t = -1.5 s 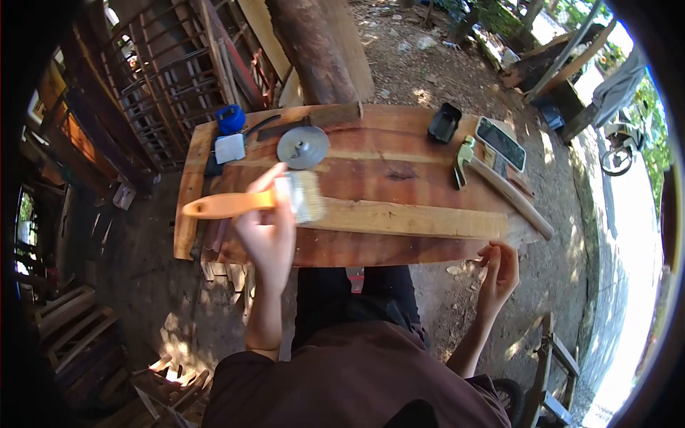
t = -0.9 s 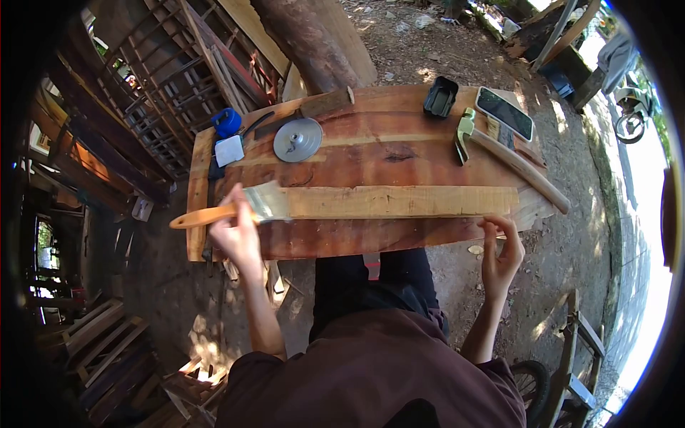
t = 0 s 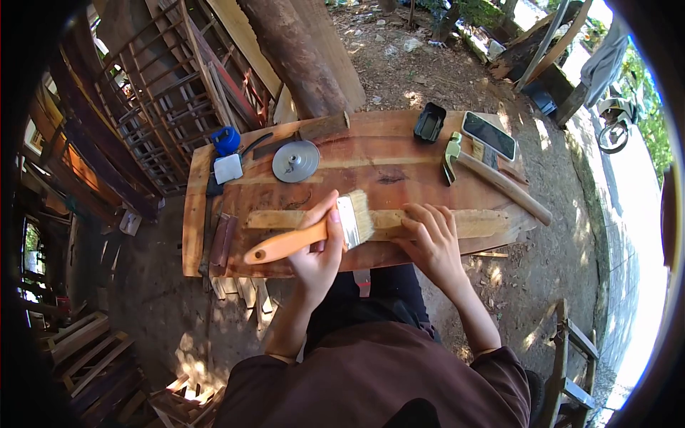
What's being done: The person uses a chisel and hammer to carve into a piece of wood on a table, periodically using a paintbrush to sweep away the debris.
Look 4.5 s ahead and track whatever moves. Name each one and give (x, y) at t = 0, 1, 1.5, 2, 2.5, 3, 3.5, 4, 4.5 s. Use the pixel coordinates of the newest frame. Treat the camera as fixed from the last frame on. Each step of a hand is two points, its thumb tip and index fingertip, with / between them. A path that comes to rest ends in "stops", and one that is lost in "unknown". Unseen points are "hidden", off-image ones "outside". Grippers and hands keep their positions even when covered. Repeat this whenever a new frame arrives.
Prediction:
orange-handled paintbrush: (316, 231) (469, 238) (516, 239) (449, 219) (477, 232) (448, 225) (520, 228) (345, 229) (519, 234)
long light wooden plank: (378, 224) (407, 229) (407, 229) (390, 230) (381, 228) (379, 228) (382, 224) (385, 223) (379, 226)
left hand: (334, 215)/(334, 195) (265, 217)/(265, 201) (429, 258)/(437, 214) (309, 245)/(288, 214) (310, 245)/(286, 218) (310, 245)/(283, 220) (311, 245)/(283, 222) (308, 243)/(279, 220) (309, 242)/(278, 213)
right hand: (400, 240)/(408, 218) (416, 263)/(432, 221) (538, 237)/(531, 236) (466, 225)/(470, 227) (491, 228)/(492, 237) (472, 224)/(473, 230) (536, 228)/(531, 238) (353, 230)/(363, 231) (536, 232)/(531, 243)

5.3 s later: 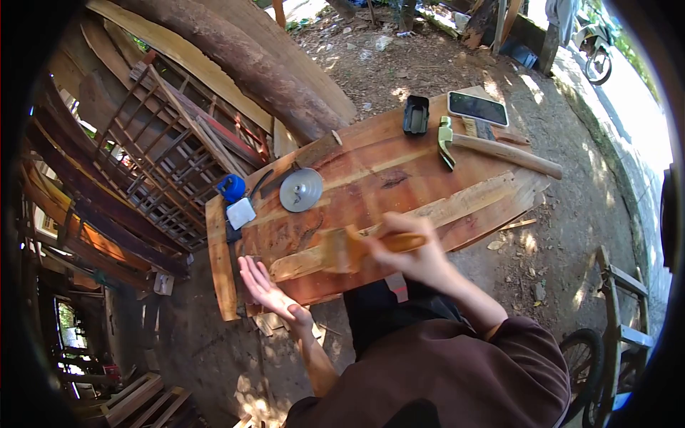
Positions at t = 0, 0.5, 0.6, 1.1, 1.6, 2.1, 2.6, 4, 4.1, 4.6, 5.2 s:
orange-handled paintbrush: (366, 246) (573, 237) (554, 228) (528, 196) (535, 219) (441, 200) (546, 181) (232, 284) (252, 269) (293, 251) (258, 285)
long light wooden plank: (394, 228) (394, 228) (398, 228) (398, 223) (399, 222) (394, 224) (410, 218) (400, 220) stops
left hand: (296, 307)/(239, 269) (279, 267)/(262, 255) (279, 268)/(267, 261) (279, 268)/(272, 264) (288, 272)/(273, 260) (290, 273)/(273, 259) (291, 271)/(275, 257) (240, 263)/(232, 258) (266, 246)/(256, 236) (302, 235)/(295, 227) (262, 271)/(249, 255)
right hand: (374, 244)/(384, 243) (589, 199)/(580, 208) (566, 186)/(555, 187) (518, 174)/(522, 189) (524, 200)/(520, 189) (460, 168)/(440, 172) (572, 154)/(558, 152) (463, 208)/(462, 192) (465, 207)/(465, 193) (457, 212)/(456, 195) (447, 404)/(434, 406)

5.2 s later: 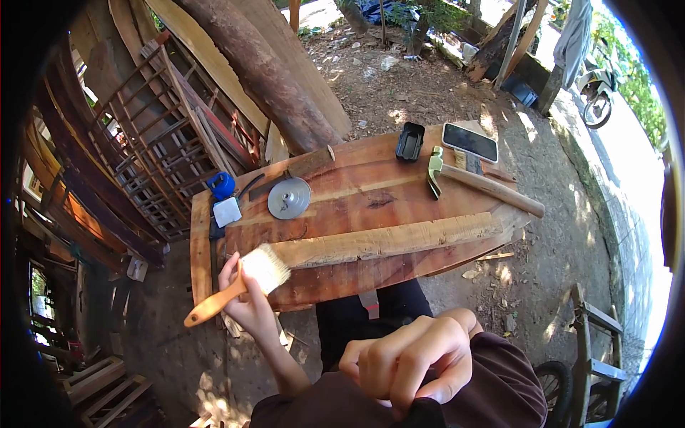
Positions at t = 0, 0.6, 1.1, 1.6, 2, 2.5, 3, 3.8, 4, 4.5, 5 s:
orange-handled paintbrush: (239, 285) (356, 242) (234, 272) (405, 240) (536, 239) (357, 256) (523, 237) (385, 249) (479, 243) (448, 256) (476, 243)
left hand: (244, 272)/(234, 254) (375, 232)/(370, 218) (244, 258)/(237, 247) (395, 260)/(381, 225) (351, 265)/(336, 236) (343, 263)/(313, 223) (346, 264)/(327, 232) (344, 267)/(323, 231) (344, 264)/(324, 231) (329, 261)/(312, 231) (312, 226)/(306, 233)
right hand: (417, 410)/(404, 411) (415, 404)/(398, 406) (368, 280)/(358, 265) (418, 237)/(414, 232) (557, 241)/(549, 239) (373, 261)/(378, 257) (544, 243)/(537, 248) (405, 244)/(410, 247) (503, 240)/(499, 248) (476, 261)/(476, 258) (499, 245)/(497, 249)

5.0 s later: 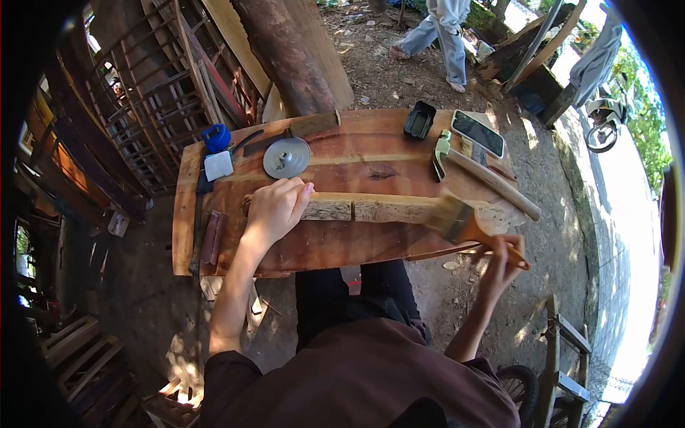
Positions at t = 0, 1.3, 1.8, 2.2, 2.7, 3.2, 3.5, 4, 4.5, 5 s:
orange-handled paintbrush: (476, 231) (550, 274) (303, 238) (184, 257) (323, 220) (200, 242) (251, 230) (497, 239) (381, 236) (523, 223)
long light wooden plank: (375, 210) (380, 237) (368, 229) (368, 229) (352, 227) (349, 233) (350, 233) (350, 233) (352, 234) (346, 226)
left hand: (311, 188)/(302, 195) (324, 245)/(308, 215) (333, 258)/(305, 227) (192, 241)/(187, 233) (345, 212)/(339, 195) (214, 231)/(211, 220) (252, 236)/(252, 215) (384, 253)/(380, 225) (301, 247)/(277, 211) (307, 248)/(278, 213)
right hand: (500, 238)/(496, 241) (566, 277)/(558, 280) (297, 239)/(297, 233) (349, 254)/(347, 205) (370, 246)/(373, 228) (384, 245)/(391, 216) (373, 271)/(385, 227) (522, 238)/(518, 241) (406, 232)/(409, 231) (550, 222)/(545, 224)

